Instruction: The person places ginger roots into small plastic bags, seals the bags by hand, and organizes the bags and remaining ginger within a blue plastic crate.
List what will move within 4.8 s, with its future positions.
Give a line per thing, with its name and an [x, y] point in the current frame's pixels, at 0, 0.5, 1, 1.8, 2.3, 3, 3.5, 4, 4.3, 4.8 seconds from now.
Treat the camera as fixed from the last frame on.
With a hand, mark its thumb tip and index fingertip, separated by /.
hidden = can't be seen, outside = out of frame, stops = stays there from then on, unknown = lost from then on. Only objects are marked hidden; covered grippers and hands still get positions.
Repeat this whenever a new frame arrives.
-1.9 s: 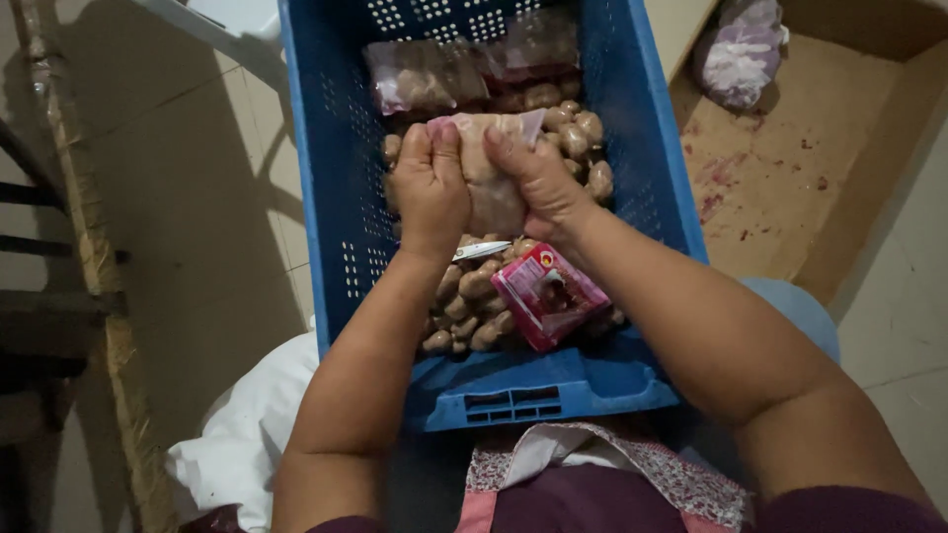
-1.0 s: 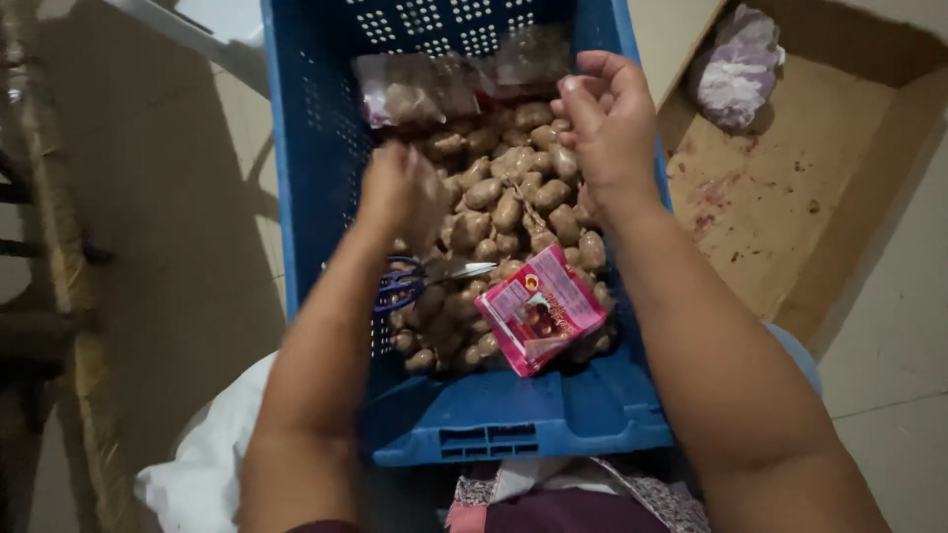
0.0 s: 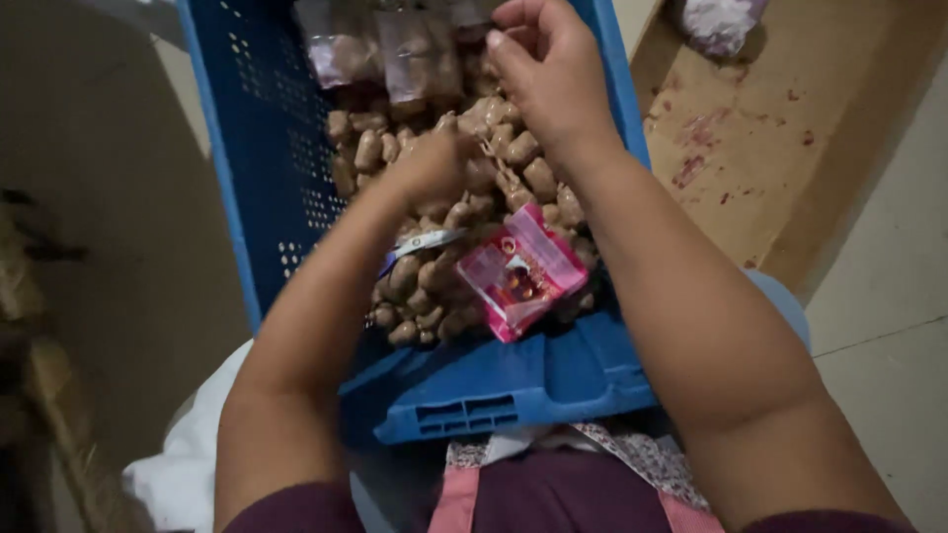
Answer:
stack of pink printed bags: [521, 272] [521, 272] [521, 272] [531, 267] [538, 258] [540, 274] [528, 277] [509, 278] [495, 297] [501, 296]
empty clear and pink bag: hidden hidden hidden hidden hidden hidden [425, 302] [84, 468] outside outside
left hand: [480, 177]/[475, 171] [495, 258]/[488, 229] [513, 228]/[507, 217] [497, 226]/[497, 211] [537, 290]/[537, 282] [490, 294]/[483, 291] [408, 343]/[396, 333] [81, 515]/[78, 524] outside [376, 340]/[368, 322]
right hand: [497, 44]/[500, 20] [461, 84]/[458, 71] [456, 99]/[455, 83] [456, 100]/[452, 90] [455, 103]/[451, 95] [531, 201]/[528, 190] [518, 210]/[528, 211] [516, 211]/[496, 201] [492, 293]/[452, 235] [488, 271]/[480, 254]

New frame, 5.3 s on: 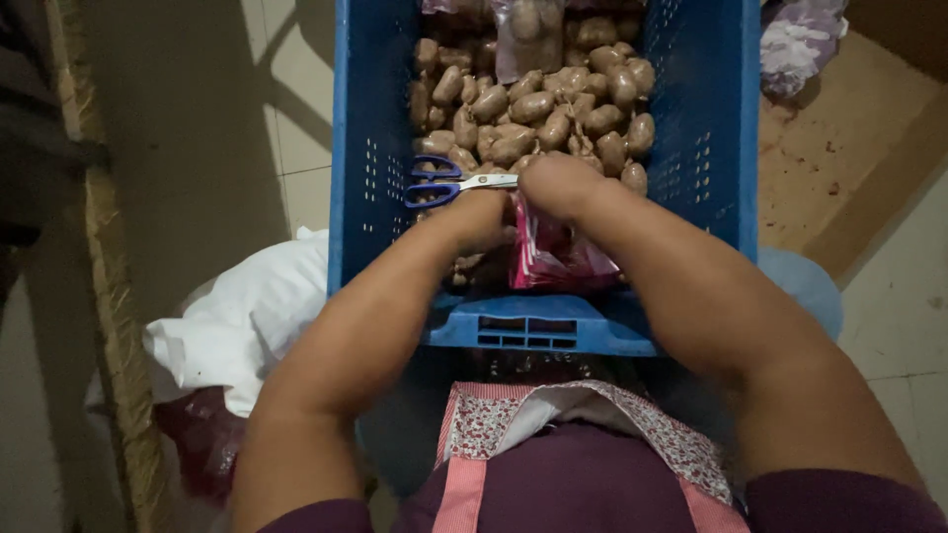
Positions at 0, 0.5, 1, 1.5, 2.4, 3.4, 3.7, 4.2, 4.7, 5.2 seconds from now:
stack of pink printed bags: [563, 249] [578, 244] [578, 244] [567, 259] [584, 252] stops
empty clear and pink bag: hidden [529, 218] [447, 172] [137, 373] [178, 367] stops
clear bag with pink printed front: hidden hidden hidden hidden [521, 85] [564, 12] [562, 15] [574, 30] [597, 74] [581, 70]
left hand: [514, 241]/[508, 230] [528, 235]/[515, 219] [425, 186]/[423, 200] [158, 467]/[118, 443] [483, 101]/[480, 89] [549, 30]/[551, 26] [542, 38]/[542, 37] [538, 44]/[535, 40] [467, 139]/[464, 133] [237, 115]/[224, 96]
right hand: [537, 187]/[541, 187] [586, 63]/[567, 56] [526, 152]/[493, 113] [532, 266]/[566, 238] [574, 91]/[585, 44] [613, 19]/outside [600, 20]/outside [630, 49]/outside [636, 53]/[605, 4] [608, 43]/[595, 22]

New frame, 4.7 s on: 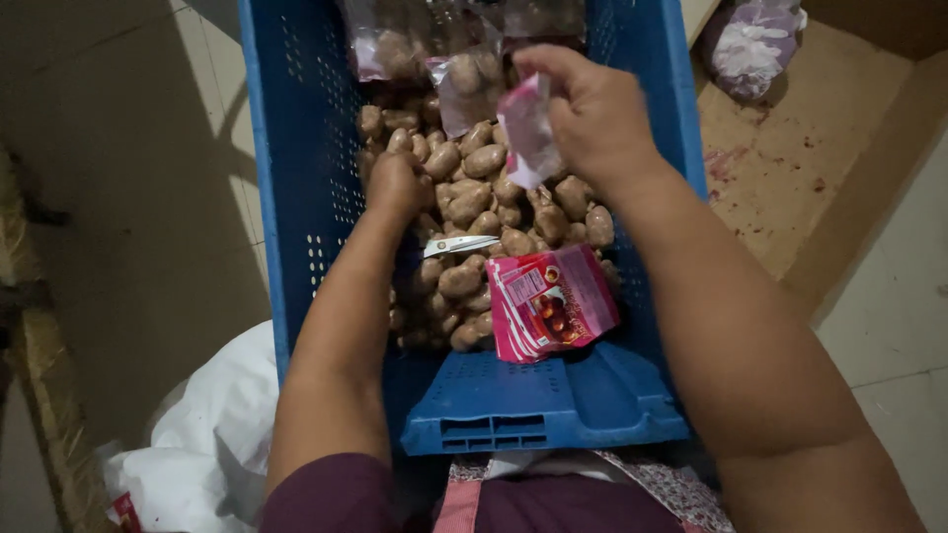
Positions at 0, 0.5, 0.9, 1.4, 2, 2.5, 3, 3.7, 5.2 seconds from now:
clear bag with pink printed front: [529, 130] [514, 121] [515, 125] [541, 118] [538, 121] [541, 113] [553, 93] [525, 122] [474, 123]
linked bunch of ginger pieces: hidden hidden hidden hidden [444, 179] [436, 173] [397, 114] [440, 180] [453, 196]
left hand: [418, 182]/[415, 175] [115, 261]/[92, 248] [165, 532]/[115, 492] [380, 162]/[378, 138] [466, 165]/[449, 154] [449, 150]/[446, 155] [350, 117]/[389, 138] [453, 193]/[445, 164] [464, 220]/[469, 133]
right hand: [567, 104]/[524, 58] [539, 91]/[520, 70] [530, 79]/[519, 65] [559, 70]/[552, 53] [553, 78]/[546, 64] [566, 71]/[556, 52] [586, 49]/[578, 27] [533, 83]/[523, 66] [473, 123]/[461, 131]

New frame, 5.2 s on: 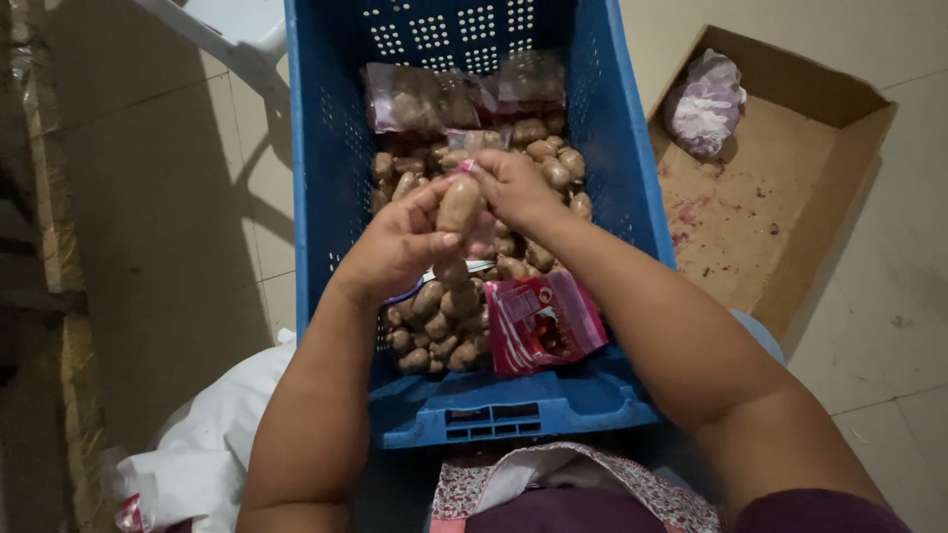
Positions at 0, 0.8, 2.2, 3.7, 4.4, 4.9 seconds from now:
clear bag with pink printed front: [472, 169] [475, 159] [475, 154] [471, 169] [459, 185] [469, 188]
linked bunch of ginger pieces: [456, 222] [458, 232] [446, 212] [456, 222] [461, 232] [478, 259]
left hand: [466, 241]/[470, 173] [461, 227]/[459, 233] [436, 206]/[441, 206] [450, 214]/[451, 221] [466, 209]/[470, 223] [481, 248]/[490, 199]
right hand: [472, 168]/[462, 175] [467, 186]/[461, 183] [488, 178]/[495, 164] [495, 159]/[488, 151] [476, 178]/[465, 177] [481, 177]/[480, 176]

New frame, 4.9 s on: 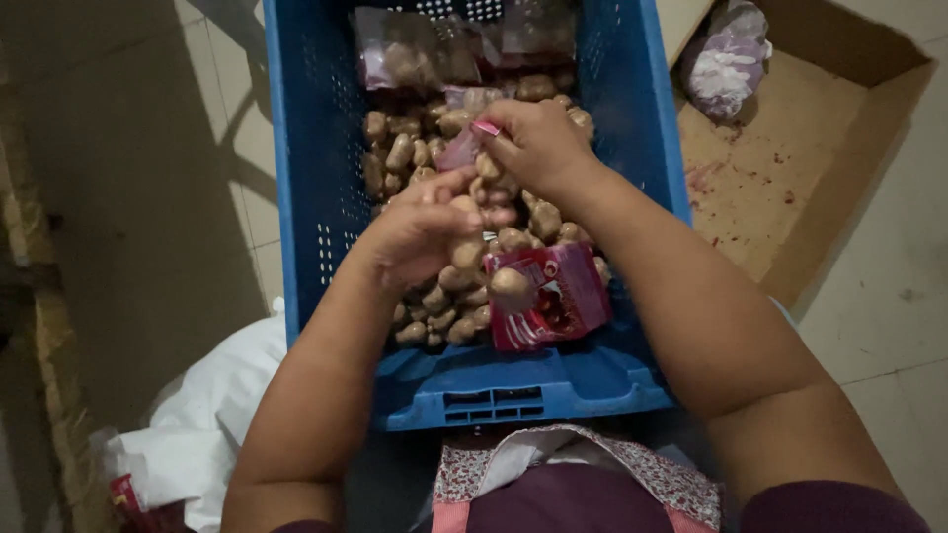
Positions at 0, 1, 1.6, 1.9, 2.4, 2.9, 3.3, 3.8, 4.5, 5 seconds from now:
clear bag with pink printed front: [467, 150] [473, 160] [445, 128] [421, 130] [425, 154] [445, 145] [453, 147] [472, 107] [466, 113] [470, 121]
linked bunch of ginger pieces: [477, 230] [467, 180] [445, 150] [421, 143] [425, 159] [438, 136] [454, 144] [471, 114] [472, 106] [479, 118]
left hand: [480, 218]/[490, 162] [460, 216]/[461, 173] [445, 198]/[439, 151] [439, 193]/[422, 163] [442, 165]/[411, 151] [420, 174]/[412, 157] [434, 153]/[415, 145] [451, 188]/[407, 100] [443, 167]/[455, 118] [443, 175]/[427, 156]
right hand: [480, 137]/[479, 136] [473, 134]/[478, 144] [533, 63]/outside [445, 176]/[441, 124] [453, 215]/[429, 150] [441, 151]/[435, 138] [442, 155]/[440, 149] [484, 100]/[455, 117] [463, 124]/[441, 119] [471, 124]/[450, 127]

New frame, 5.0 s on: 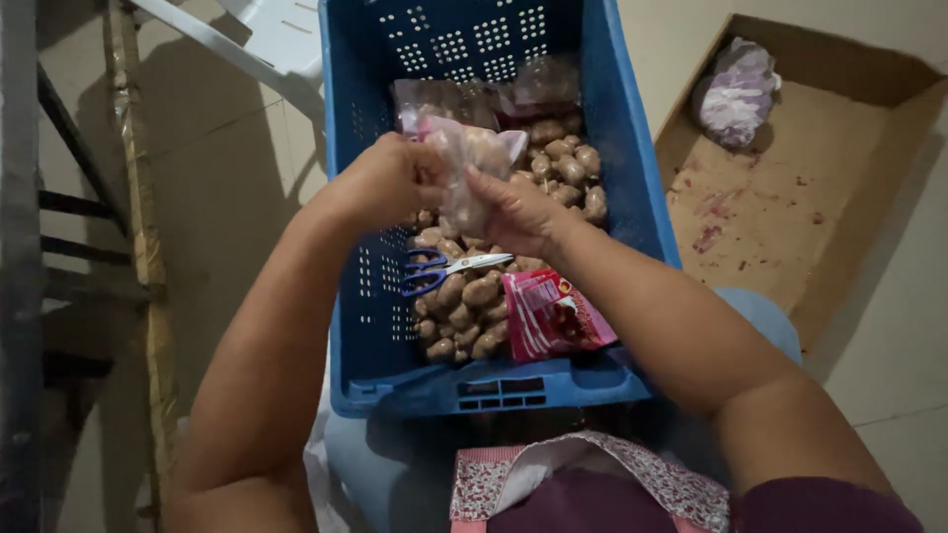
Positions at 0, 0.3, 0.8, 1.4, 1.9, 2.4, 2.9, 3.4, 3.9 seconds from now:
clear bag with pink printed front: [471, 166] [468, 167] [477, 187] [482, 177] [493, 173] [500, 171] [507, 172] [488, 169] [488, 174]
linked bunch of ginger pieces: [478, 163] [475, 163] [480, 192] [495, 182] [504, 175] [496, 171] [488, 166] [481, 166] [482, 171]
left hand: [448, 211]/[435, 196] [447, 204]/[448, 165] [422, 196]/[430, 189] [430, 167]/[450, 154] [436, 164]/[450, 161] [463, 181]/[441, 196] [469, 192]/[464, 196] [432, 174]/[428, 150] [441, 184]/[437, 150]
right hand: [471, 168]/[457, 172] [468, 173]/[453, 174] [488, 176]/[474, 173] [496, 170]/[469, 174] [503, 167]/[475, 170] [514, 162]/[490, 160] [523, 156]/[488, 155] [498, 177]/[480, 159] [483, 197]/[469, 176]

